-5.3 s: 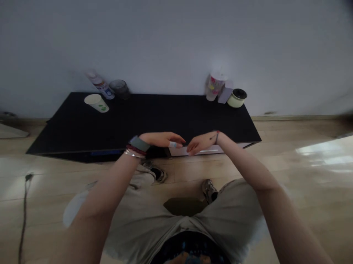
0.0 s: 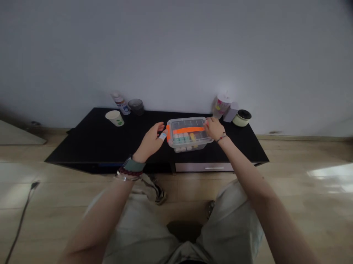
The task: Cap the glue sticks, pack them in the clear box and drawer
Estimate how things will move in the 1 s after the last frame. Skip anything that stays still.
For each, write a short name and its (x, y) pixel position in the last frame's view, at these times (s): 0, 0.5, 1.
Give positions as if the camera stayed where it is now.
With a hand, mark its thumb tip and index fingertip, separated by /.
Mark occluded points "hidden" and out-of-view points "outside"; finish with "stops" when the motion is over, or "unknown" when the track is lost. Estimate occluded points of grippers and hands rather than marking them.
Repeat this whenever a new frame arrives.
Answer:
left hand: (166, 131)/(164, 123) (171, 133)/(169, 134) (167, 131)/(170, 134)
right hand: (204, 125)/(205, 123) (210, 124)/(209, 124) (189, 133)/(191, 129)

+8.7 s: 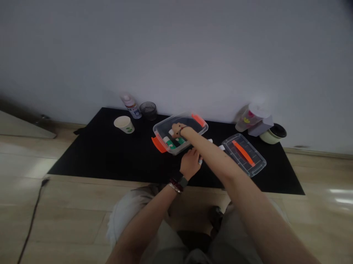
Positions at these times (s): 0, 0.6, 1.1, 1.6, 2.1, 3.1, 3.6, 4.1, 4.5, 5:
green glue stick: (178, 138) (210, 171) (209, 169) (212, 166) (191, 183) (205, 153) (206, 155) stops
green glue stick: (170, 144) (170, 144) (170, 144) (170, 144) (170, 144) (170, 144) (170, 144) (188, 116) (222, 181) (231, 181)
white cap: (172, 133) (216, 159) (233, 152) (254, 144) (282, 134) hidden hidden (224, 161) stops
white cap: (166, 139) (166, 139) (166, 139) (166, 139) (166, 139) (166, 139) (166, 139) (181, 112) hidden hidden
left hand: (201, 158)/(202, 153) (212, 160)/(215, 171) (212, 160)/(215, 174) (213, 157)/(211, 171) (203, 168)/(200, 192) (205, 157)/(203, 151) (209, 166)/(208, 161) (200, 163)/(201, 158) (212, 181)/(213, 172) (202, 184)/(199, 183)
right hand: (169, 132)/(173, 125) (208, 157)/(213, 162) (214, 154)/(217, 161) (215, 151)/(219, 156) (245, 140)/(247, 151) (217, 146)/(216, 147) (176, 132)/(177, 131) (194, 122)/(194, 118) (218, 187)/(217, 174) (235, 178)/(234, 176)

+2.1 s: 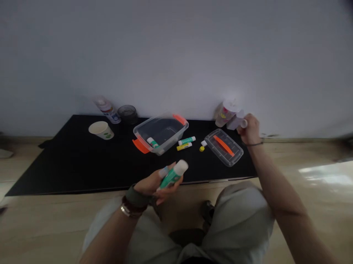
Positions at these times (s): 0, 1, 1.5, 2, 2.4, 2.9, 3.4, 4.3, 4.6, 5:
green glue stick: (172, 177) (189, 150) (189, 152) stops
green glue stick: (153, 143) (153, 143) (153, 143) (165, 115) (203, 172) (210, 171) (214, 155) (220, 160) stops
white cap: (244, 123) hidden hidden (205, 155) stops
white cap: (149, 140) (149, 140) (149, 140) (159, 112) hidden hidden hidden (178, 153) stops
left hand: (181, 161)/(180, 183) (189, 154)/(186, 149) (192, 162)/(191, 157) (183, 159)/(183, 154) (195, 174)/(196, 166) (186, 179)/(184, 179) (172, 161)/(172, 153) unknown
right hand: (218, 132)/(221, 142) (198, 143)/(199, 143) (157, 133)/(158, 131) (172, 121)/(172, 117) (201, 179)/(199, 167) (215, 168)/(215, 167) (211, 157)/(214, 153) unknown

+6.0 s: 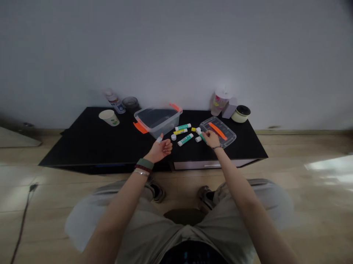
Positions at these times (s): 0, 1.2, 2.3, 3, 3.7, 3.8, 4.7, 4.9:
green glue stick: (203, 136) (172, 133) (183, 136) (183, 138) (181, 139) (182, 137) (184, 142) (184, 142)
white cap: (198, 139) (196, 138) (193, 127) (189, 132) hidden hidden hidden hidden
left hand: (163, 133)/(164, 145) (179, 134)/(179, 137) (187, 139)/(187, 144) (187, 137)/(189, 143) (186, 141)/(184, 143) (186, 139)/(186, 143) (189, 142)/(190, 145) (189, 144)/(186, 144)
right hand: (201, 131)/(204, 138) (189, 136)/(194, 137) (192, 128)/(192, 126) (191, 127)/(189, 131) (184, 130)/(185, 136) (184, 128)/(185, 136) (186, 133)/(187, 139) (186, 134)/(187, 139)

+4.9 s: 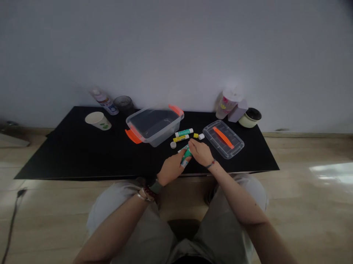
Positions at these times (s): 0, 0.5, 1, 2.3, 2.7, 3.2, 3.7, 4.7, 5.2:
green glue stick: (186, 149) (186, 149) (186, 149) (186, 149) (186, 149) (185, 149) (182, 145) (184, 149) (183, 156)
green glue stick: (186, 156) (185, 156) (152, 119) (149, 134) stops
small white cap: (201, 136) (201, 136) (201, 136) (201, 136) (201, 136) (201, 136) (201, 136) (191, 137) (190, 144)
white cap: hidden hidden (149, 107) hidden (146, 131) stops
left hand: (191, 158)/(188, 156) (189, 158)/(189, 153) (159, 118)/(153, 102) (157, 126)/(154, 125) (173, 145)/(175, 143) (183, 151)/(182, 146) (188, 149)/(184, 148) (188, 149)/(188, 152) (186, 150)/(189, 154)
right hand: (189, 143)/(189, 149) (188, 144)/(189, 148) (193, 141)/(192, 134) (196, 140)/(194, 136) (192, 145)/(190, 141) (191, 149)/(185, 145) (203, 137)/(199, 130) (193, 135)/(189, 134) (191, 144)/(188, 141)

